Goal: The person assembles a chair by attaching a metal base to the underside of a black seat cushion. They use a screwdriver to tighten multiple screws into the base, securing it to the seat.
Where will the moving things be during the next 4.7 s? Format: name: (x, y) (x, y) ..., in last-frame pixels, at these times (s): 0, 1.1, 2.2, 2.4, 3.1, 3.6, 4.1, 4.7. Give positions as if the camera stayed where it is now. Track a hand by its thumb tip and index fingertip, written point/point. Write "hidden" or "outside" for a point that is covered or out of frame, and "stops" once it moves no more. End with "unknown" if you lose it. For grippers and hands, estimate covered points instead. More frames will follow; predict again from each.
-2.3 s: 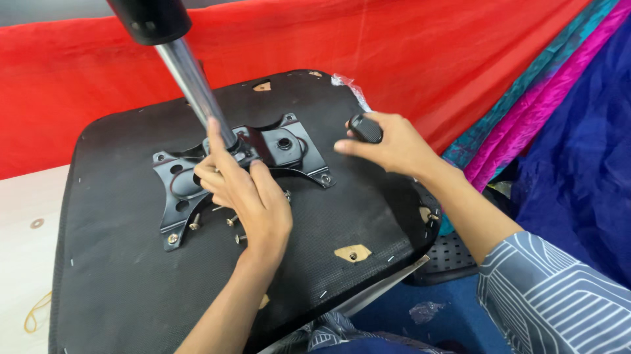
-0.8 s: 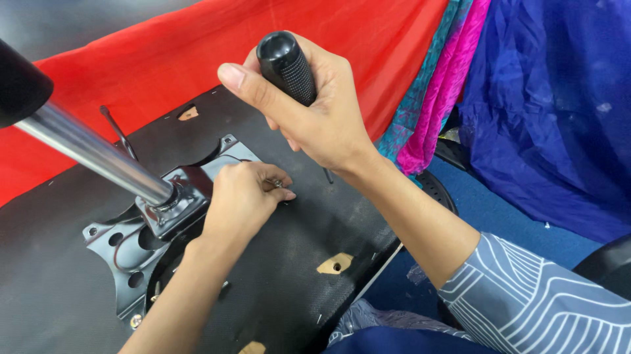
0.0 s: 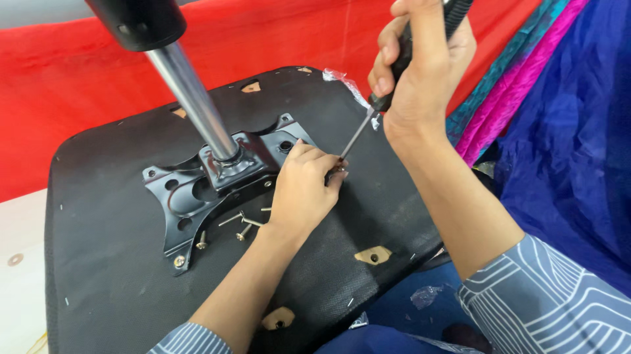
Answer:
black-handled screwdriver: (399, 71) (372, 89) (345, 94) (341, 98) (351, 79) (344, 98) (353, 90) (342, 84)
silver screw: (340, 163) (336, 173) (332, 172) (330, 173) (331, 175) (330, 175) (327, 175) (323, 174)
left hand: (342, 175)/(342, 166) (334, 175)/(331, 156) (328, 177)/(332, 168) (329, 177)/(331, 166) (338, 175)/(331, 172) (333, 176)/(328, 173) (326, 176)/(331, 173) (322, 176)/(330, 172)
right hand: outside/(402, 17) (354, 16)/(362, 50) (332, 87)/(338, 43) (332, 86)/(342, 48) (341, 72)/(348, 23) (338, 97)/(338, 43) (348, 86)/(346, 39) (316, 82)/(346, 25)

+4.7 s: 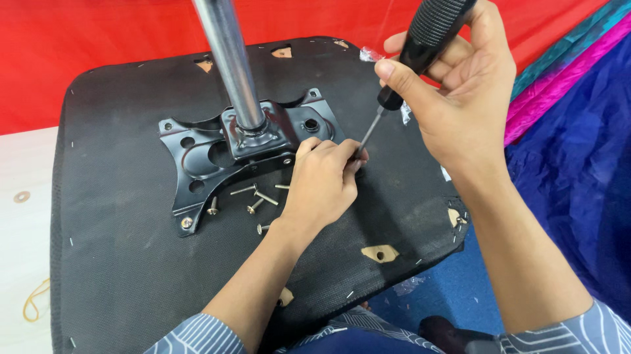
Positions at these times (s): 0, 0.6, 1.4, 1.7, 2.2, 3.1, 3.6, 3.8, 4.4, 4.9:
black-handled screwdriver: (407, 71) (417, 74) (413, 82) (403, 81) (399, 87) (367, 75) (361, 76) (371, 73) (384, 82) (357, 113)
left hand: (352, 163)/(360, 161) (351, 167)/(359, 164) (363, 167)/(359, 161) (366, 167)/(360, 160) (360, 166)/(363, 155) (361, 169)/(367, 147) (370, 173)/(358, 152) (370, 175)/(365, 154) (362, 170)/(370, 148) (363, 170)/(358, 160)
right hand: (380, 63)/(429, 6) (388, 71)/(446, 15) (383, 99)/(405, 72) (380, 108)/(400, 53) (350, 97)/(385, 73) (356, 100)/(353, 64) (341, 103)/(362, 29) (362, 104)/(363, 57) (356, 107)/(372, 64) (341, 132)/(357, 99)

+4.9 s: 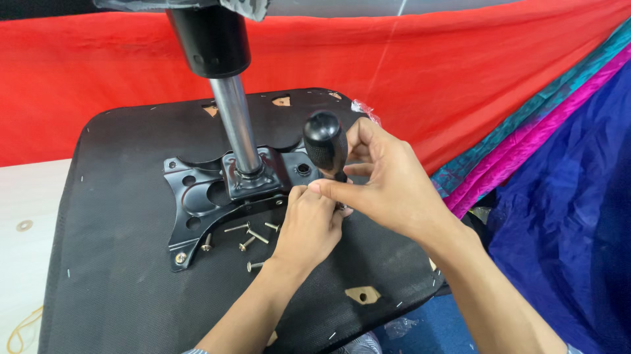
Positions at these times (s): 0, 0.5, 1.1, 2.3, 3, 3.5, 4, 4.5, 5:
black-handled screwdriver: (331, 165) (340, 141) (332, 139) (345, 135) (341, 142) (350, 133) (362, 126) (351, 133) (336, 133)
left hand: (344, 211)/(339, 201) (344, 213)/(337, 193) (342, 208)/(338, 196) (350, 216)/(345, 194) (333, 218)/(331, 211) (337, 209)/(324, 192) (341, 212)/(327, 194) (339, 213)/(332, 195) (342, 210)/(326, 192)
right hand: (317, 181)/(332, 153) (329, 164)/(330, 138) (319, 158)/(323, 147) (339, 147)/(319, 131) (340, 159)/(322, 144) (347, 143)/(333, 128) (357, 135)/(344, 124) (345, 148)/(332, 127) (328, 150)/(315, 124)

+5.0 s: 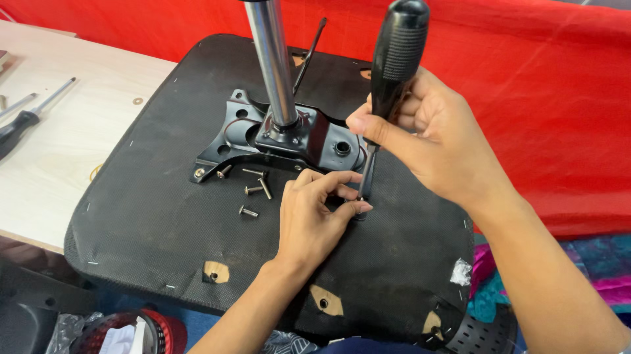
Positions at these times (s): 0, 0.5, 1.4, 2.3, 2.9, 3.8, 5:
black-handled screwdriver: (383, 108) (362, 116) (359, 129) (358, 113) (364, 118) (362, 122) (374, 165)
left hand: (366, 206)/(358, 178) (367, 209)/(361, 187) (367, 206)/(358, 188) (367, 203)/(356, 190) (359, 203)/(358, 188) (358, 205)/(356, 189) (355, 208)/(349, 194)
right hand: (361, 123)/(365, 89) (347, 146)/(354, 100) (335, 151)/(345, 116) (341, 125)/(332, 108) (331, 136)/(336, 115) (327, 149)/(342, 120) (330, 165)/(344, 162)

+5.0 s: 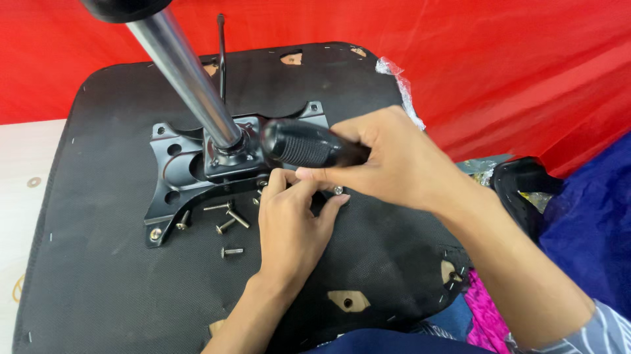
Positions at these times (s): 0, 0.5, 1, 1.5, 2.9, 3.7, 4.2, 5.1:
black-handled screwdriver: (353, 154) (364, 172) (366, 169) (369, 183) (374, 91) (343, 124) (339, 132) (366, 125)
left hand: (342, 200)/(331, 189) (336, 197)/(332, 180) (330, 195)/(330, 169) (336, 197)/(328, 154) (344, 195)/(338, 191) (346, 198)/(337, 184) stops
right hand: (311, 171)/(321, 162) (317, 182)/(337, 185) (323, 200)/(363, 176) (335, 196)/(363, 193) (328, 67)/(347, 92) (297, 111)/(323, 148) (296, 124)/(316, 154) (319, 114)/(342, 145)

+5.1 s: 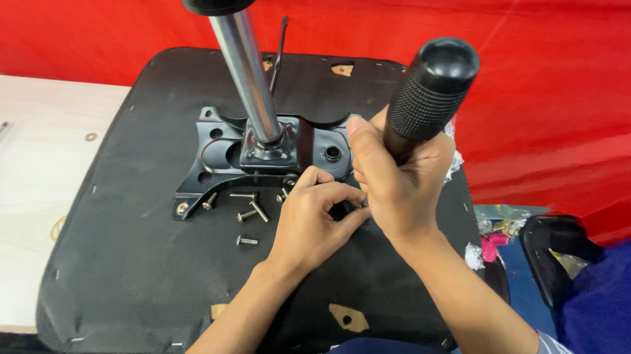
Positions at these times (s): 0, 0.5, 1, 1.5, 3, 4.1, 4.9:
black-handled screwdriver: (399, 146) (371, 130) (369, 99) (347, 120) (355, 132) (363, 117) (360, 128)
silver screw: hidden hidden (362, 202) (360, 211) (362, 207) hidden (360, 216)
left hand: (363, 216)/(360, 199) (364, 211)/(365, 198) (371, 206)/(358, 168) (365, 195)/(361, 186) (367, 195)/(368, 184) (371, 197)/(370, 178) (375, 198)/(365, 182)
right hand: (355, 128)/(372, 161) (331, 116)/(342, 134) (357, 123)/(355, 99) (334, 146)/(336, 100) (342, 165)/(335, 130) (348, 152)/(336, 86) (342, 157)/(343, 102)

